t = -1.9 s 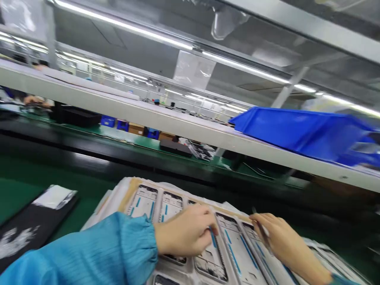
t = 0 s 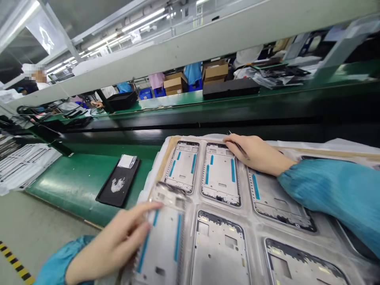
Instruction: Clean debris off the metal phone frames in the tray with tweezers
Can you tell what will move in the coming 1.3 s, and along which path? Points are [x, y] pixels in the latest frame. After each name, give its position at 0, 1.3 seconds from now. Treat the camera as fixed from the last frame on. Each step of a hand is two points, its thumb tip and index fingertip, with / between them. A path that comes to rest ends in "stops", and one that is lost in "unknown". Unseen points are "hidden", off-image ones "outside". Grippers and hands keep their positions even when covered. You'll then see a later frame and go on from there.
metal phone frame with blue strips: [161, 237] [174, 242]
left hand: [132, 215]/[146, 196] [127, 188]/[126, 192]

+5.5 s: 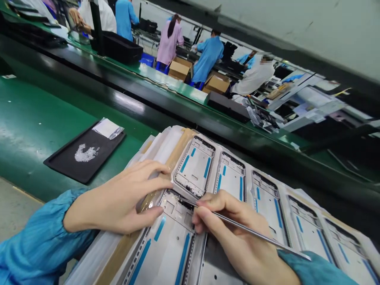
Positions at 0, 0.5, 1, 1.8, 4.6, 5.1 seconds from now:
metal tweezers: [243, 228] [238, 230] [236, 234] [259, 175] hidden hidden
left hand: [160, 205]/[176, 190] [156, 211]/[179, 198] unknown
right hand: [196, 207]/[199, 219] [192, 210]/[195, 217] [192, 211]/[194, 221] [236, 165]/[236, 165] unknown

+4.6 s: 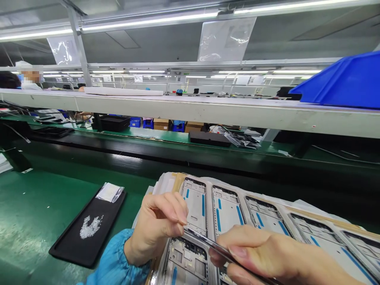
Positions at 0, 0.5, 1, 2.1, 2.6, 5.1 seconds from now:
metal tweezers: hidden hidden [324, 259] [316, 230] outside hidden
metal phone frame with blue strips: [227, 277] [227, 277] [227, 277] hidden outside outside
left hand: [191, 240]/[172, 221] [182, 233]/[170, 226] [198, 250]/[190, 205] unknown

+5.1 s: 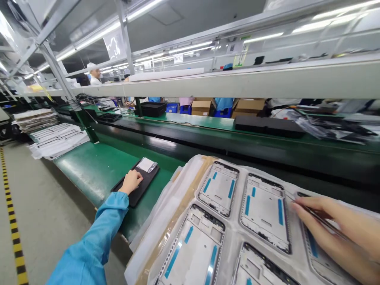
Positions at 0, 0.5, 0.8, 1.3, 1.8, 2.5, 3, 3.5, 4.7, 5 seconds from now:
metal tweezers: hidden [341, 229] [339, 227] [337, 224] hidden hidden outside hidden outside outside
left hand: [148, 172]/[144, 180] [157, 174]/[147, 181] [161, 173]/[155, 177] [300, 268]/[259, 237] [279, 262]/[254, 249] [298, 252]/[271, 225] [297, 259]/[268, 236] [296, 256]/[270, 235] unknown

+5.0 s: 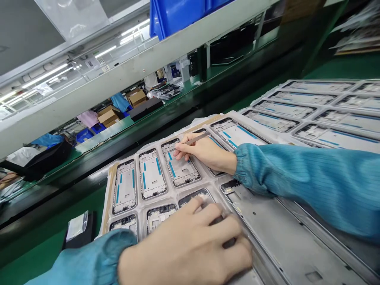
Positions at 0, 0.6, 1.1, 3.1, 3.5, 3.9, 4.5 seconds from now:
metal tweezers: [193, 141] [227, 161] [227, 189] hidden hidden [204, 164] [224, 193]
metal phone frame with blue strips: [205, 218] [200, 224] stops
left hand: [238, 272]/[250, 268] [185, 228]/[192, 210] [192, 234]/[194, 204] [79, 257]/[86, 261] [79, 247]/[80, 261] [91, 199]/[92, 202] [182, 198]/[184, 200]
right hand: [170, 146]/[181, 150] [192, 175]/[208, 180] [206, 199]/[216, 204] unknown

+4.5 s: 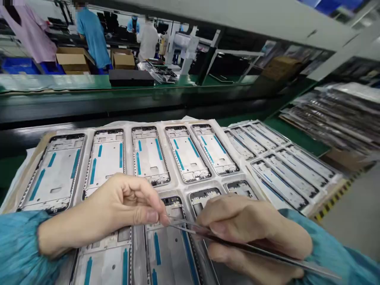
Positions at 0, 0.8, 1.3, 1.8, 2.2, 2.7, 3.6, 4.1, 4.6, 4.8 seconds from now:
metal tweezers: [255, 249] [264, 260] [270, 262] [269, 261] [269, 250] [290, 202] [278, 150] [270, 179] [258, 191] [252, 192]
metal phone frame with blue strips: [217, 230] [217, 230] [217, 230] [217, 230] [217, 230] [217, 230] outside [233, 269] stops
left hand: [167, 219]/[164, 216] [167, 210]/[166, 209] [170, 213]/[168, 187] [170, 220]/[162, 184] [161, 201]/[165, 176] [168, 212]/[171, 195] outside outside/[214, 274] [194, 232]/[201, 194] [198, 235]/[210, 199]
right hand: [213, 256]/[224, 255] [203, 234]/[220, 247] [201, 235]/[220, 246] [203, 232]/[222, 244] [202, 230]/[226, 242] [224, 180]/[238, 196] [250, 132]/[238, 144] [243, 188]/[243, 186] [232, 205]/[238, 201] [229, 200]/[235, 203]

